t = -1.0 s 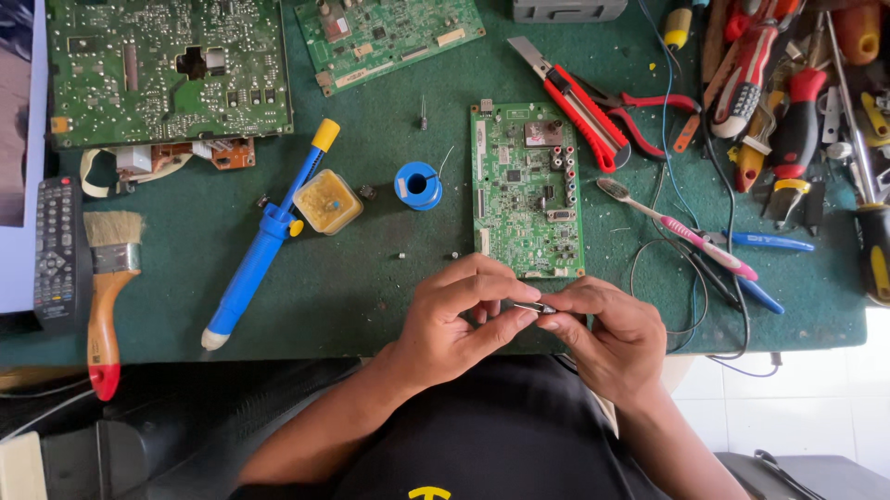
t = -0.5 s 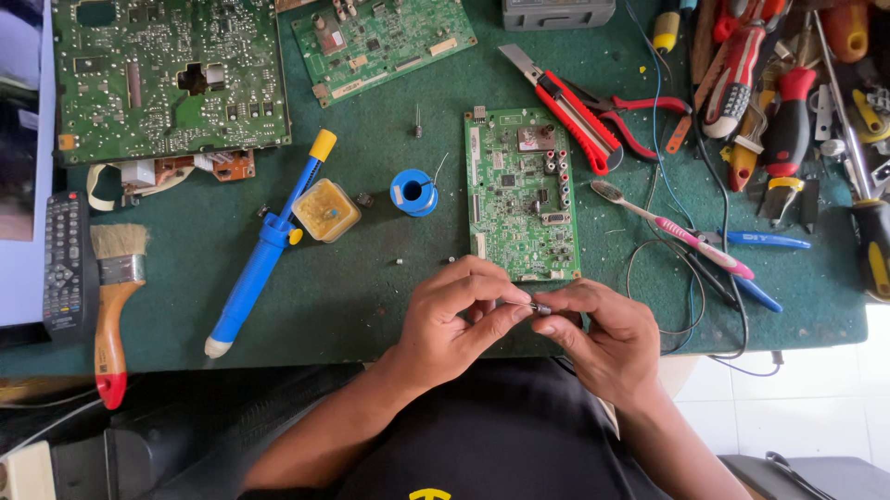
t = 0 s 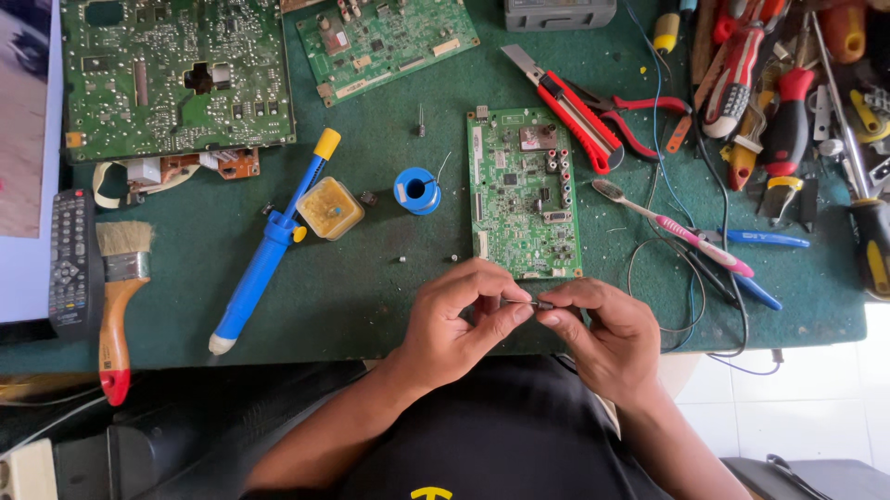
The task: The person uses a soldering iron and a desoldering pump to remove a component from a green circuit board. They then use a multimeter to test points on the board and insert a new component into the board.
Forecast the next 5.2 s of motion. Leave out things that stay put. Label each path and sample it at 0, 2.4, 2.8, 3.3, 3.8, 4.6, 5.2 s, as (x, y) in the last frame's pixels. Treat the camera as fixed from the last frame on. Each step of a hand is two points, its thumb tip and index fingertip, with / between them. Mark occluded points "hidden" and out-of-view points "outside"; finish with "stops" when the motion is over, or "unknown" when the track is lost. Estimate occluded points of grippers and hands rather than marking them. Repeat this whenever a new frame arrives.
small dark capacitor with wire leads: (544, 304) hidden hidden hidden hidden hidden (383, 287)
small dark capacitor with wire leads: hidden hidden hidden hidden outside (392, 290) (514, 362)

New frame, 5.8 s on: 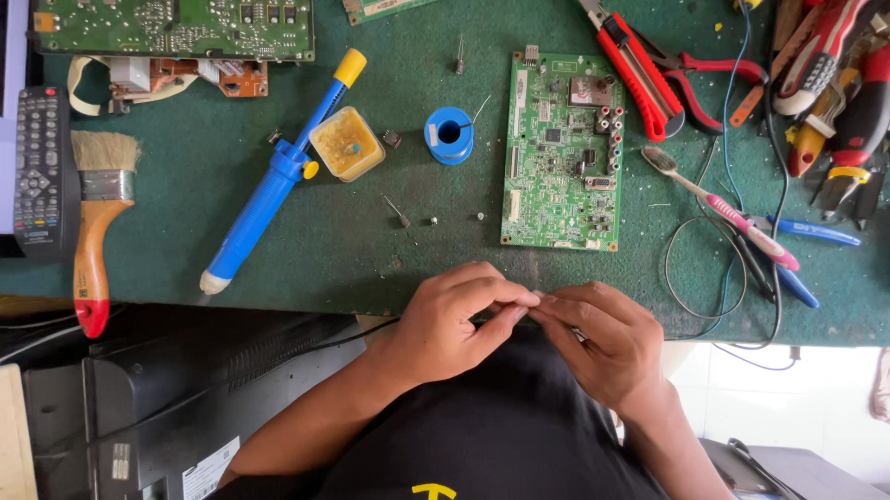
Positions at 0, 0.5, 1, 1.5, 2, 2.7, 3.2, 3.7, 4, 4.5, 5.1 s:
small dark capacitor with wire leads: (535, 300) (541, 306) (546, 311) (557, 295) (621, 226) (637, 240) (638, 242) (578, 297) (544, 304) (551, 285) (536, 293)
left hand: (520, 303)/(532, 299) (530, 303)/(528, 303) (538, 306)/(535, 303) (547, 293)/(539, 284) (508, 244)/(506, 214) (504, 256)/(504, 227) (510, 255)/(505, 228) (532, 302)/(534, 286) (540, 311)/(539, 296) (536, 289)/(539, 276) (532, 289)/(537, 279)
right hand: (537, 312)/(541, 305) (546, 315)/(552, 309) (551, 324)/(564, 316) (561, 307)/(572, 296) (632, 234)/(633, 228) (643, 245)/(647, 233) (650, 246)/(651, 238) (585, 303)/(597, 295) (551, 315)/(554, 302) (552, 299)/(564, 279) (526, 304)/(542, 287)

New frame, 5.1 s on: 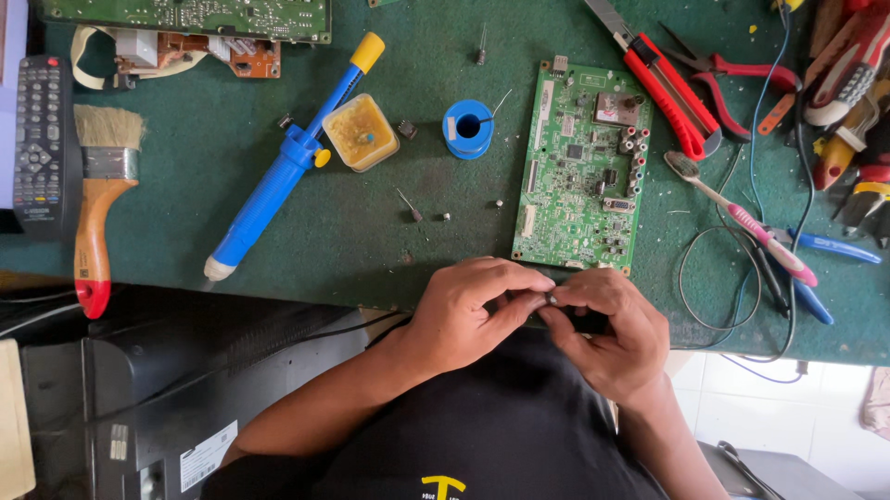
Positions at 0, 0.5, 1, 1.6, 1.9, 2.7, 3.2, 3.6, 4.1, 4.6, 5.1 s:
small dark capacitor with wire leads: (551, 297) (552, 294) (547, 284) (667, 235) (812, 207) (735, 227) (731, 232) stops
green circuit board with RCA jacks: (581, 168) (581, 168) (581, 168) (591, 157) (650, 129) (661, 145) (650, 152) (622, 166) (643, 141) (646, 134) (646, 143)
left hand: (546, 293)/(552, 284) (552, 301)/(555, 283) (550, 294)/(537, 273) (533, 241)/(538, 213) (579, 169)/(575, 146) (581, 189)/(574, 165) (574, 206)/(567, 179) (555, 226)/(548, 205) (577, 182)/(567, 161) (580, 173)/(566, 150) (579, 187)/(569, 166)
right hand: (539, 308)/(557, 292) (542, 306)/(557, 295) (551, 294)/(556, 290) (668, 242)/(678, 239) (809, 218)/(824, 219) (737, 240)/(738, 241) (735, 241)/(739, 244) stops

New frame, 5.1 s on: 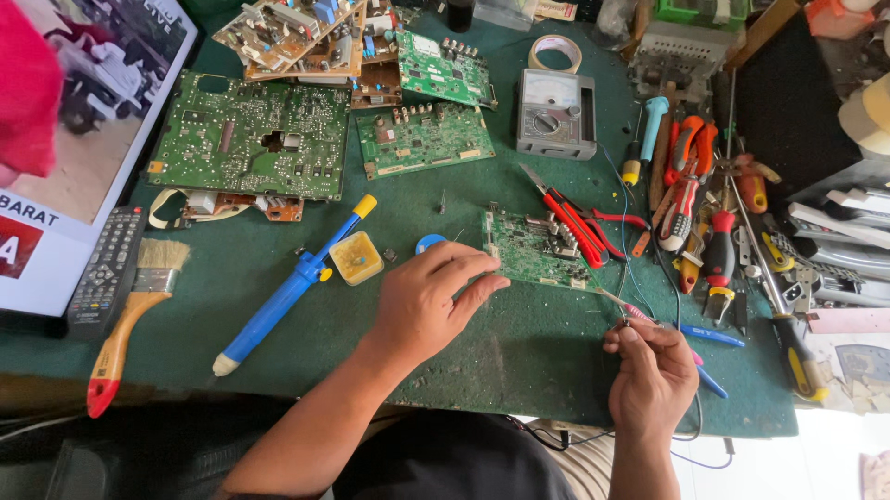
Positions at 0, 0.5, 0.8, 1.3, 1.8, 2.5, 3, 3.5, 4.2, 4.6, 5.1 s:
small dark capacitor with wire leads: (624, 322) (624, 324) (625, 323) (626, 325) (625, 325) (623, 326) (629, 326) (630, 326) (499, 324) stops
green circuit board with RCA jacks: (537, 250) (537, 250) (537, 253) (535, 250) (535, 249) (538, 247) (536, 264) (534, 276) (519, 272) stops
left hand: (503, 278)/(495, 265) (505, 281)/(496, 268) (505, 282)/(494, 268) (504, 279)/(491, 266) (503, 282)/(491, 266) (505, 275)/(492, 260) (502, 310)/(490, 292) (504, 334)/(488, 317) (478, 328)/(480, 325) (474, 324)/(477, 324) (471, 322)/(476, 324)
right hand: (629, 329)/(635, 333) (629, 331)/(636, 337) (630, 330)/(637, 337) (629, 331)/(635, 336) (629, 331)/(634, 337) (627, 331)/(634, 337) (632, 332)/(639, 339) (634, 332)/(642, 340) (506, 325)/(509, 321) stops

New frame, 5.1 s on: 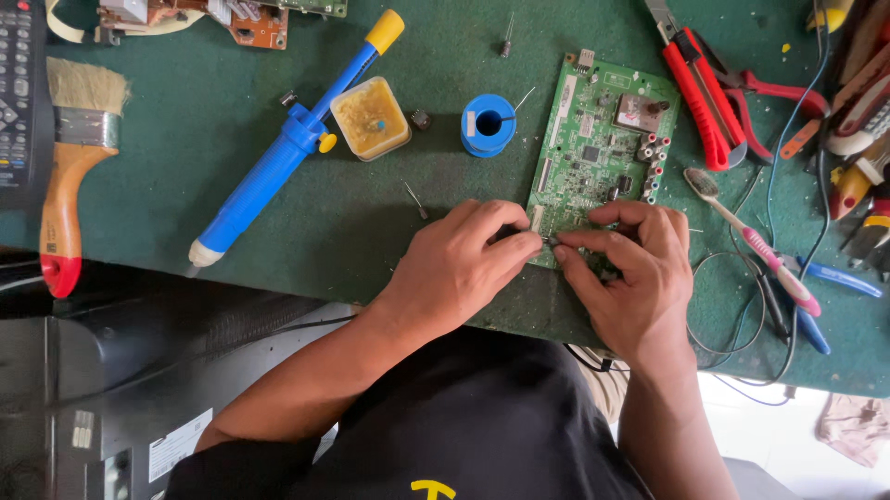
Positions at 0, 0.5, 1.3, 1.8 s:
small dark capacitor with wire leads: (552, 240) (588, 240) (577, 240) (571, 243)
left hand: (524, 237)/(530, 241) (535, 238)/(531, 227) (538, 230)/(546, 213) (542, 239)/(548, 205)
right hand: (561, 246)/(567, 234) (592, 239)/(602, 232) (582, 242)/(592, 233) (582, 246)/(580, 234)

